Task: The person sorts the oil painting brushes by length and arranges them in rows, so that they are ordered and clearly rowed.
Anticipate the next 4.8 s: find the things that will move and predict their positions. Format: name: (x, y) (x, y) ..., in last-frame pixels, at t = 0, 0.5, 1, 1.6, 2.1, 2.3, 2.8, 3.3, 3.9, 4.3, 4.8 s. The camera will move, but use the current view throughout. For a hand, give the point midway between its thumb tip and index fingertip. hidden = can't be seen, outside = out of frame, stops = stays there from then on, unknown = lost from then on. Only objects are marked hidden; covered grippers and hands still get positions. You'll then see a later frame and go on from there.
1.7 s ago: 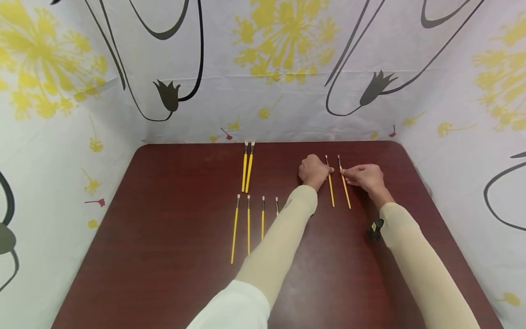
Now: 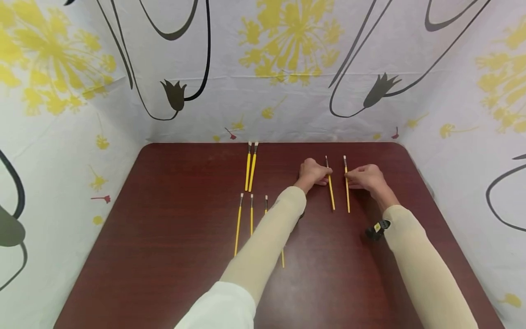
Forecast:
thin yellow paintbrush: (330, 184) (324, 183) (309, 201) (291, 222) (295, 227) (297, 227) (299, 228) (298, 230) stops
yellow paintbrush with white bristles: (347, 185) (344, 188) (329, 204) (308, 230) (309, 231) (310, 231) stops
left hand: (334, 172) (330, 172) (316, 189) (297, 210) (300, 215) (302, 217) (304, 217) stops
right hand: (351, 175) (347, 178) (332, 193) (311, 217) (311, 219) (313, 219) (317, 218) (316, 220) stops

